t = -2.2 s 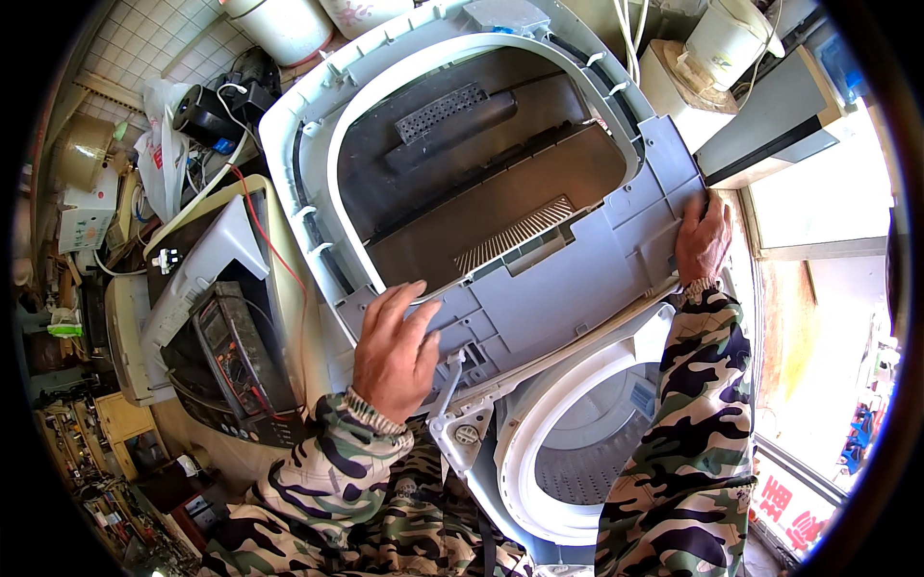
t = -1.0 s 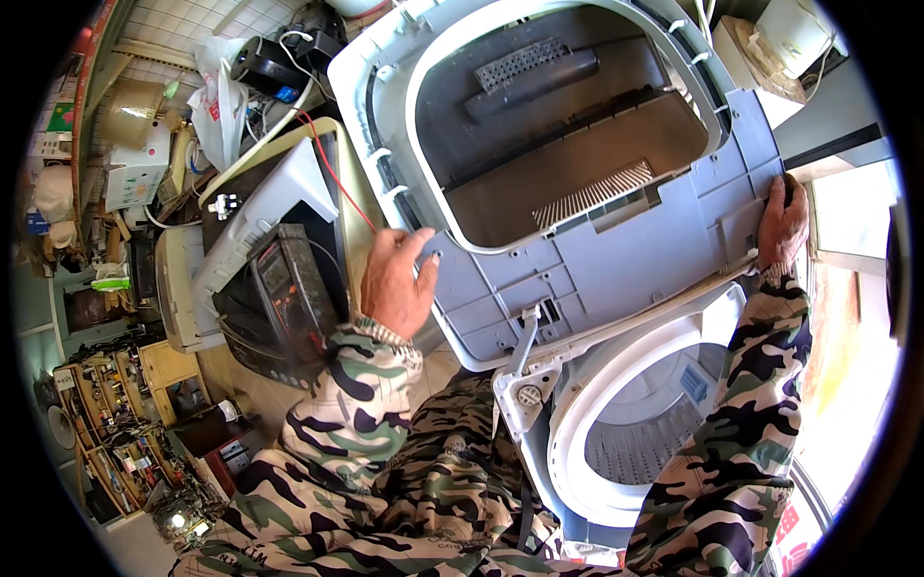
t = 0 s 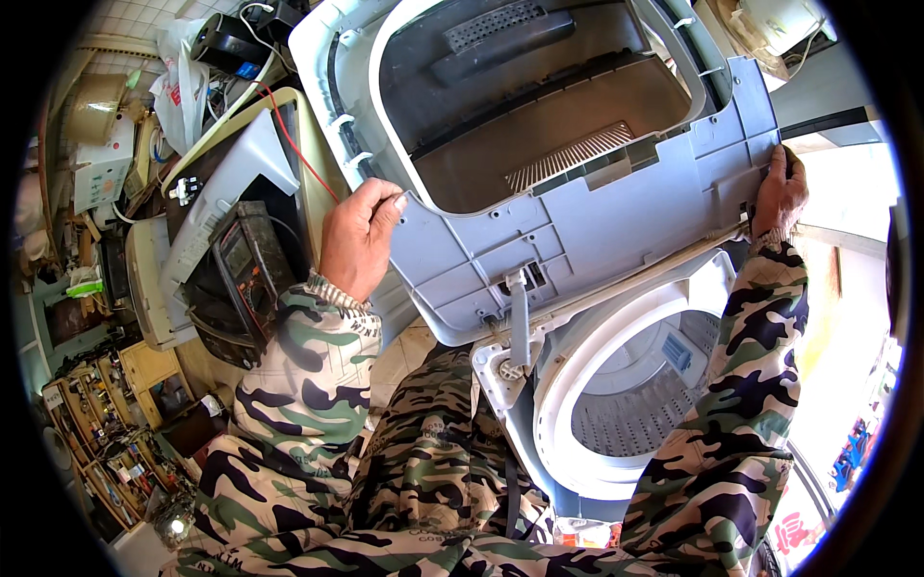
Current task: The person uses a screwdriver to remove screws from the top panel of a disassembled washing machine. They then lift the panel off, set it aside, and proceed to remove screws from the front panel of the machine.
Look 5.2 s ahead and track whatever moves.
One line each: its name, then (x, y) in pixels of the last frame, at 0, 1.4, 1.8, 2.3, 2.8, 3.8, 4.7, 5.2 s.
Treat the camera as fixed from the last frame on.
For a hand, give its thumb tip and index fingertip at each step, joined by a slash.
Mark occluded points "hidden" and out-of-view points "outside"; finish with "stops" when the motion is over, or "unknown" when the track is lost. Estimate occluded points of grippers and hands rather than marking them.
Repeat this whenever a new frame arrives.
gray washing machine top panel with lid: (534, 137) (567, 130) (578, 123) (585, 118) (590, 110) (611, 109) (621, 105) (616, 111)
left hand: (401, 199)/(396, 199) (392, 215)/(391, 199) (382, 204)/(378, 202) (368, 202)/(363, 201) (363, 201)/(356, 198) (579, 241)/(570, 135) (580, 229)/(564, 189) (572, 203)/(572, 176)
right hand: (777, 144)/(777, 144) (751, 148)/(760, 151) (749, 145)/(761, 143) (741, 141)/(757, 136) (742, 137)/(764, 128) (722, 138)/(768, 135) (725, 126)/(770, 139) (726, 138)/(764, 143)

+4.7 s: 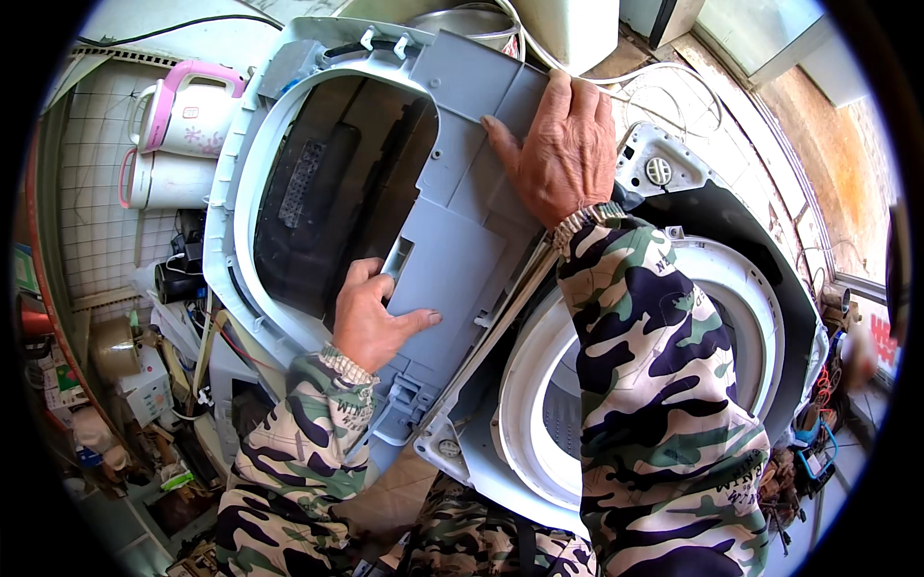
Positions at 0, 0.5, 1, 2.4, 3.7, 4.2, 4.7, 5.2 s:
left hand: (429, 318)/(403, 292) (410, 302)/(398, 281) (376, 336)/(368, 330) (476, 246)/(418, 211) (483, 239)/(418, 207) (483, 238)/(416, 208) (484, 236)/(419, 210) (471, 210)/(429, 188)
right hand: (494, 120)/(558, 76) (511, 126)/(565, 83) (545, 102)/(577, 87) (503, 91)/(542, 96) (582, 118)/(603, 111) (612, 232)/(633, 198) (607, 231)/(613, 206) (603, 219)/(615, 206)

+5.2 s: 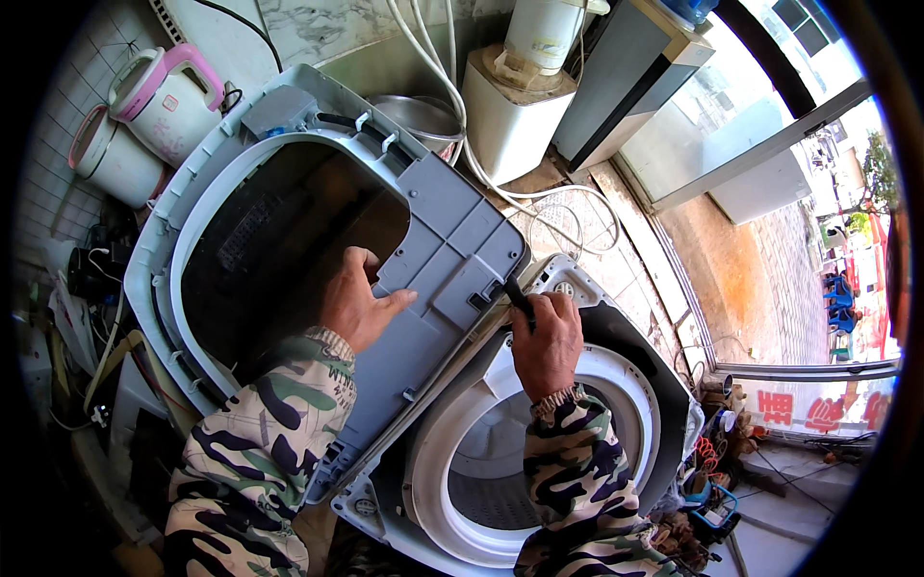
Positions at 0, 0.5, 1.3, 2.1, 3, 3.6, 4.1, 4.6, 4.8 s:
left hand: (409, 291)/(374, 266) (406, 289)/(402, 265) (411, 281)/(402, 278) (400, 278)/(389, 284) (505, 360)/(524, 318) (494, 338)/(501, 294) (389, 425)/(407, 380) (175, 444)/(176, 427) (219, 444)/(222, 445)
right hand: (516, 311)/(528, 302) (515, 309)/(527, 299) (513, 305)/(524, 291) (543, 348)/(554, 340) (479, 532)/(493, 517) (466, 544)/(475, 527) (457, 498)/(463, 488) (439, 499)/(443, 488) (426, 488)/(432, 473)

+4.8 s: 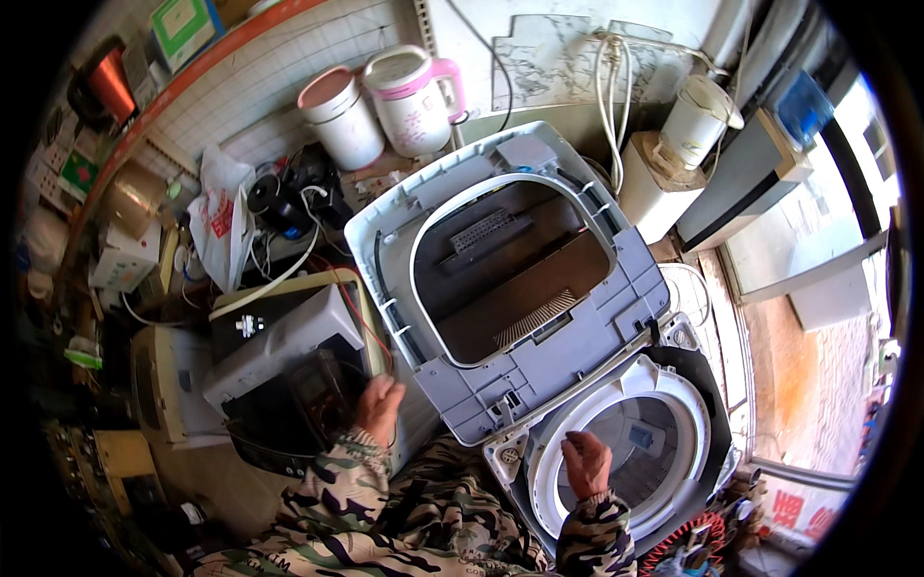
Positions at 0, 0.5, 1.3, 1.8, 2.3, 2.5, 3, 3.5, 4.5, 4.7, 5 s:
left hand: (396, 382)/(394, 384) (421, 343)/(416, 350) (439, 361)/(432, 354) (450, 371)/(434, 356) (460, 381)/(437, 359) (459, 381)/(438, 361) (461, 379)/(444, 365) (391, 284)/(391, 285) (373, 225)/(374, 223) (373, 225)/(374, 225) (372, 232)/(369, 237)
right hand: (567, 444)/(571, 436) (564, 438)/(568, 431) (532, 395)/(536, 388) (511, 377)/(515, 369) (467, 364)/(453, 352) (463, 364)/(450, 352) (488, 413)/(489, 388) (533, 476)/(537, 460) (501, 457)/(504, 441) stops

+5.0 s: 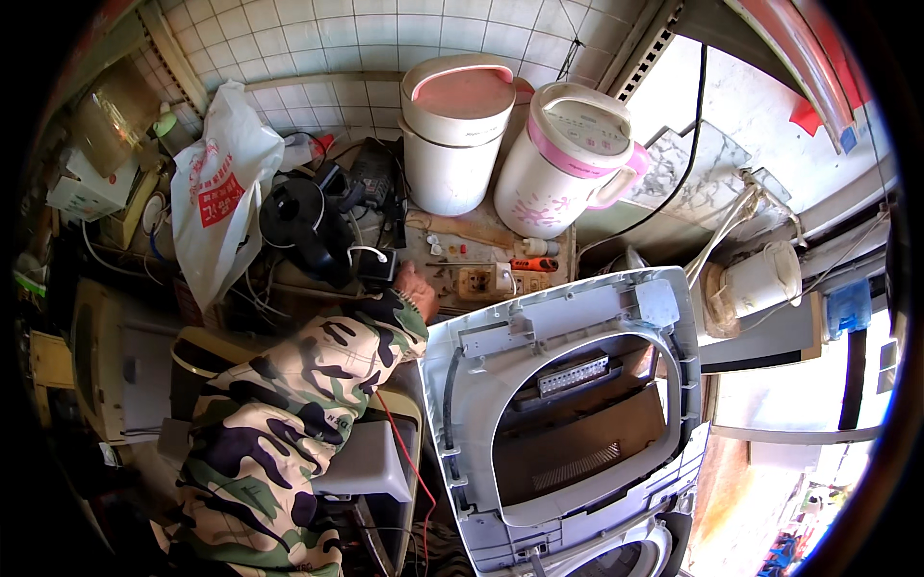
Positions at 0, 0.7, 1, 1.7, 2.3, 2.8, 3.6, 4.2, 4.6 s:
orange-handled screwdriver: (513, 264) (513, 264) (513, 264) (519, 245) (579, 489) (553, 543) (557, 572) stops
left hand: (420, 301)/(413, 306) (469, 292)/(477, 262) (464, 296)/(469, 277) (489, 251)/(492, 249) (572, 448)/(563, 441) (543, 259)/(543, 252) (537, 251)/(538, 248) (532, 248)/(531, 246) (548, 251)/(544, 245)
right hand: outside outside outside outside (581, 521)/(589, 505) outside outside outside outside

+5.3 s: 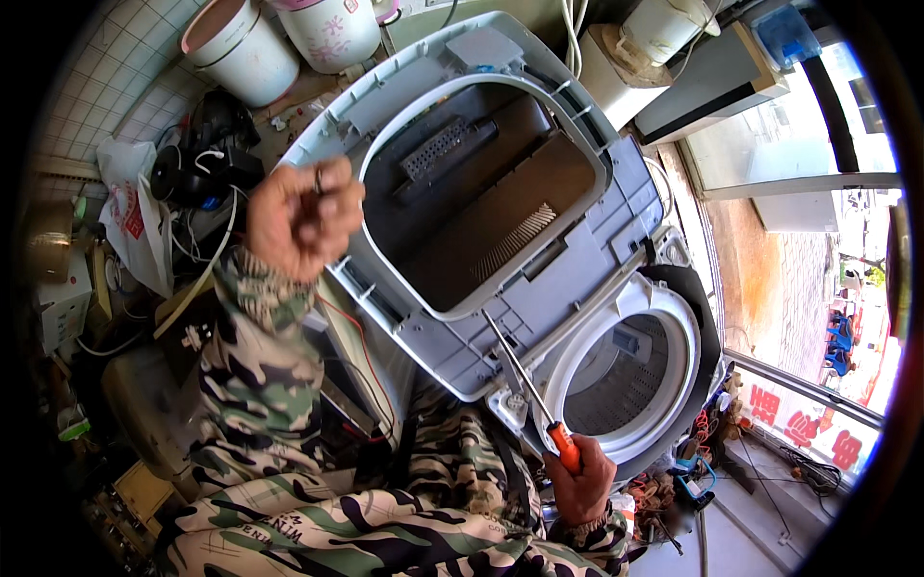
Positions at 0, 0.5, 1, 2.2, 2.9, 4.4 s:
orange-handled screwdriver: (546, 413) (540, 470) (536, 499) (539, 476) (564, 440) hidden
small metal screw: (318, 180) (456, 472) (457, 462) (472, 408) (502, 389) hidden
left hand: (331, 171)/(337, 186) (440, 470)/(455, 463) (436, 459)/(444, 459) (460, 402)/(469, 403) (447, 387)/(452, 393) (473, 430)/(488, 432)
right hand: (549, 456)/(569, 445) (549, 502)/(563, 483) (557, 524)/(560, 505) (554, 502)/(574, 497) (583, 470)/(601, 457) (503, 451)/(506, 442)

